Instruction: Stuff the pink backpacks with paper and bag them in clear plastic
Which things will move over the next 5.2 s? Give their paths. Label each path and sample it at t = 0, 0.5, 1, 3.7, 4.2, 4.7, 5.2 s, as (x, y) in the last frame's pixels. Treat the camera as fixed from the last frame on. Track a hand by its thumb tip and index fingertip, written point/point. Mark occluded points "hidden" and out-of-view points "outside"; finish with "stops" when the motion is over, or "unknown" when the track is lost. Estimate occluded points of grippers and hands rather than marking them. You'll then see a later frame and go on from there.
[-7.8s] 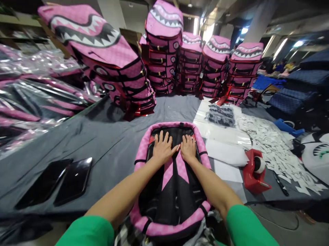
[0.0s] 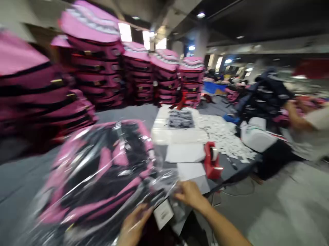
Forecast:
pink and black backpack: (100, 174) (106, 170) (112, 165) (104, 172) (106, 172) (107, 174) (111, 171)
clear plastic bag: (100, 188) (101, 189) (102, 189) (108, 196) (110, 195) (112, 195) (119, 189)

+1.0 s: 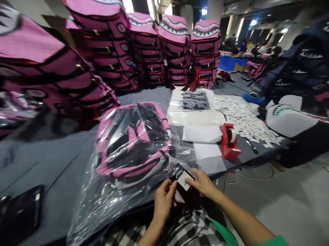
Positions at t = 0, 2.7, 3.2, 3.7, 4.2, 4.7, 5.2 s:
pink and black backpack: (136, 142) (130, 147) (132, 147) (133, 149) (136, 147) (134, 150) (131, 151)
clear plastic bag: (131, 161) (136, 166) (138, 166) (139, 166) (144, 162) (140, 165) (135, 162)
left hand: (179, 182)/(177, 188) (65, 243)/(64, 245) outside outside/(88, 243) (83, 236)/(95, 235) outside/(75, 233) outside/(73, 227)
right hand: (186, 177)/(188, 178) (199, 165)/(203, 163) (208, 177)/(210, 179) (206, 165)/(208, 168) (200, 163)/(205, 166) (208, 168)/(207, 158) (204, 155)/(203, 160)

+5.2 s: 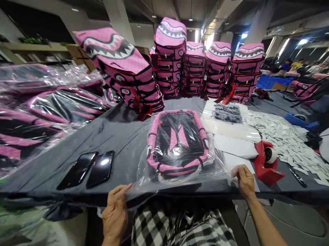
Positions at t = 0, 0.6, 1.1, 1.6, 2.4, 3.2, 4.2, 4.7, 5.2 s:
left hand: (122, 193)/(130, 188) (180, 176)/(171, 174) (175, 164)/(171, 170) (177, 165)/(171, 172) (176, 164)/(172, 171) (176, 164)/(172, 170) (156, 166)/(156, 168) (157, 166)/(157, 168) (158, 165)/(158, 166)
right hand: (239, 167)/(235, 172) (236, 161)/(234, 163) (235, 157)/(232, 161) (276, 163)/(277, 167) unknown

